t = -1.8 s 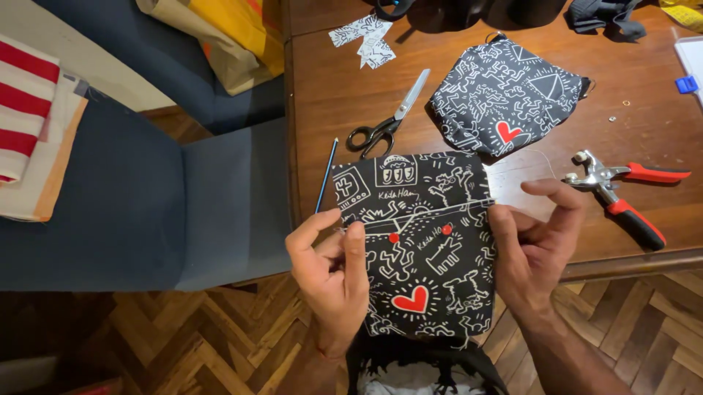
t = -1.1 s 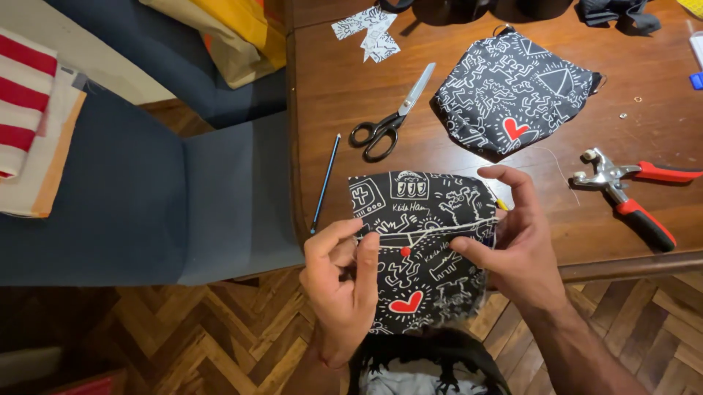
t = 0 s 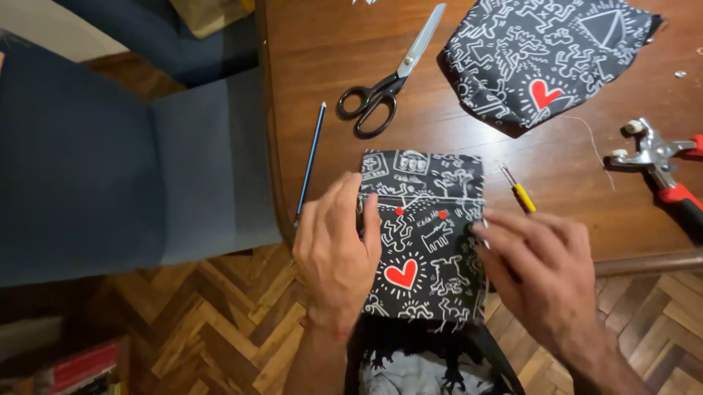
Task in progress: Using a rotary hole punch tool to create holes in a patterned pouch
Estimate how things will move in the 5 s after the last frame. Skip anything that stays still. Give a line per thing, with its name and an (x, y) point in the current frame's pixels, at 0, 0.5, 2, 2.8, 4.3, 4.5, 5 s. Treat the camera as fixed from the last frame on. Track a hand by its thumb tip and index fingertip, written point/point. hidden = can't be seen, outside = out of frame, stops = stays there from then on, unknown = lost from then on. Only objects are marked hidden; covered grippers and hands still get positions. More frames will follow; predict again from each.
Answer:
black patterned rectangular pouch with red snaps: (423, 239) (420, 224) stops
left hand: (375, 194)/(360, 178) (449, 267)/(440, 231) (412, 232)/(388, 183) (405, 227)/(384, 180) unknown
right hand: (483, 245)/(483, 226) (457, 256)/(470, 231) outside (694, 58)/(695, 44) unknown

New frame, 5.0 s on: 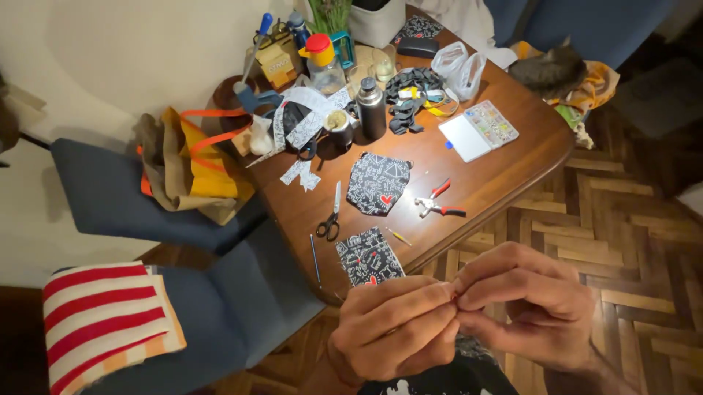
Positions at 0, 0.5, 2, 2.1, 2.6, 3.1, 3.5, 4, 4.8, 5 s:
black patterned rounded fabric piece with red heart: (378, 183) (378, 183) (374, 181) (368, 179) (357, 164) (362, 164) (374, 160) (378, 167) stops
small metal eyelet ring: (456, 296) (493, 171) hidden hidden hidden hidden hidden hidden hidden hidden
left hand: (457, 314)/(456, 305) (512, 208)/(501, 197) (393, 215)/(379, 192) (384, 206)/(372, 185) (355, 191)/(351, 175) (377, 180)/(378, 179) (397, 172)/(396, 173) (438, 170)/(432, 173) (467, 172)/(462, 171) (466, 182)/(460, 178)
right hand: (458, 318)/(465, 306) (500, 189)/(504, 191) (410, 186)/(409, 177) (401, 178)/(404, 175) (390, 196)/(388, 192) (416, 176)/(414, 174) (469, 178)/(465, 175) (495, 140)/(496, 138) (488, 145)/(489, 142) (492, 145)/(490, 141)

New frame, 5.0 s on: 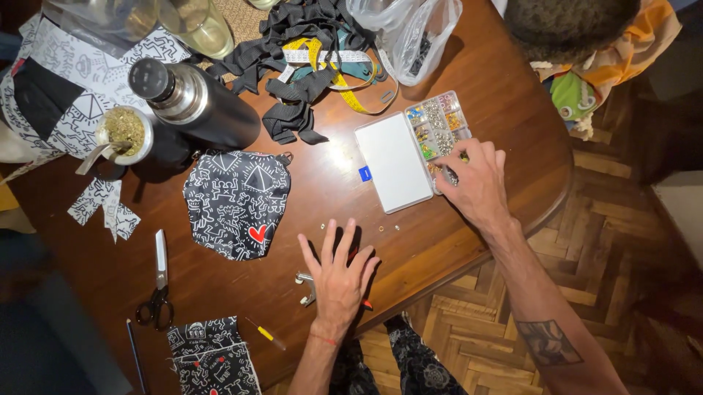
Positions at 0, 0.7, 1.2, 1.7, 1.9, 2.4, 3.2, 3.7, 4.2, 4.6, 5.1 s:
red and black handled punch pliers: (312, 290) (312, 290) (312, 290) (312, 290) (312, 290) (312, 290) (361, 340) (346, 384) outside outside outside
left hand: (379, 256)/(370, 249) (384, 270)/(371, 264) (331, 298)/(323, 295) (319, 312)/(312, 311) (312, 308)/(300, 303) (308, 303)/(303, 295) (322, 377)/(320, 363) outside outside unknown
right hand: (440, 173)/(438, 166) (434, 167)/(433, 169) (435, 168)/(432, 164) (435, 170)/(436, 167) (436, 171)/(437, 166) (445, 168)/(444, 170) (357, 327)/(360, 329) outside outside outside unknown

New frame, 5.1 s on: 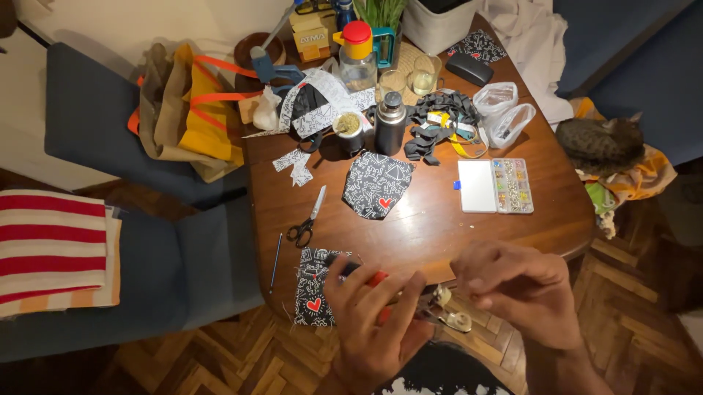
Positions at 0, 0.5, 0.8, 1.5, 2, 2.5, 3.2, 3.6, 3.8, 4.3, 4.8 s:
red and black handled punch pliers: (412, 302) (383, 302) (393, 305) (373, 287) (375, 277) (381, 322) (434, 307) (383, 336) (379, 342) (393, 349) (420, 339)
left hand: (432, 323)/(420, 280) (418, 302)/(421, 299) (428, 320)/(432, 302) (397, 284)/(402, 282) (397, 281)/(373, 262) (359, 326)/(375, 274) (431, 311)/(426, 291) (398, 322)/(383, 310) (391, 328)/(380, 327) (410, 330)/(396, 327) (441, 320)/(426, 312)
right hand: (475, 304)/(474, 291) (457, 325)/(450, 314) (456, 318)/(450, 312) (440, 309)/(419, 296) (412, 275)/(404, 259) (377, 282)/(357, 288) (453, 228)/(442, 224) (499, 198)/(498, 192) (484, 230)/(485, 221) (497, 205)/(498, 204) (514, 188)/(513, 183)

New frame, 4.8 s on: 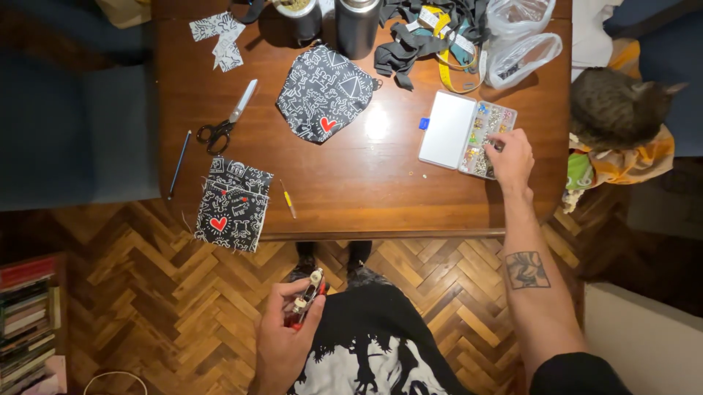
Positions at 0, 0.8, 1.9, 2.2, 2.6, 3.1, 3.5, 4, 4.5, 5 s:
red and black handled punch pliers: (305, 298) (342, 287) (306, 287) (275, 303) (255, 319) (264, 327) (245, 339) (248, 332) (222, 330) (206, 323)
left hand: (320, 299)/(309, 284) (356, 289)/(344, 272) (325, 322)/(333, 294) (293, 337)/(309, 310) (275, 355)/(285, 321) (269, 344)/(274, 320) (267, 368)/(273, 332) (284, 352)/(275, 327) (236, 374)/(264, 324) (232, 351)/(256, 327)
right hand: (486, 144)/(488, 137) (494, 143)/(493, 138) (357, 291)/(360, 287) (331, 295)/(338, 286) (313, 297)/(309, 286) (306, 309)/(293, 289) (298, 307)/(297, 304) (308, 293)/(302, 294) (296, 316)/(283, 301) (299, 305)/(299, 303)

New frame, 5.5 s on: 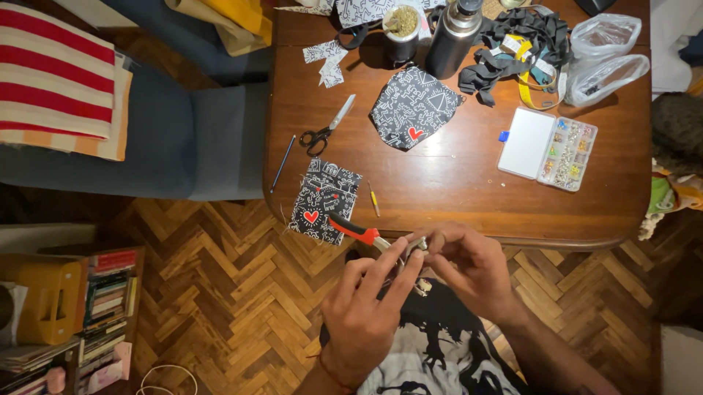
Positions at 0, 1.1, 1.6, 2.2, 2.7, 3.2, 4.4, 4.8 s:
red and black handled punch pliers: (381, 242) (395, 254) (393, 253) (393, 257) (399, 256) (402, 270) (399, 248) (383, 242)
left hand: (400, 268)/(420, 252) (405, 274)/(420, 252) (391, 270)/(419, 249) (416, 289)/(428, 265) (391, 272)/(412, 250) (382, 282)/(394, 261) (363, 254)/(367, 243) (358, 249)/(357, 238)
right hand: (426, 256)/(433, 256) (425, 261)/(424, 242) (424, 261)/(424, 244) (433, 258)/(436, 251) (421, 259)/(423, 238) (425, 279)/(412, 251) (411, 264)/(415, 227) (375, 260)/(393, 207)

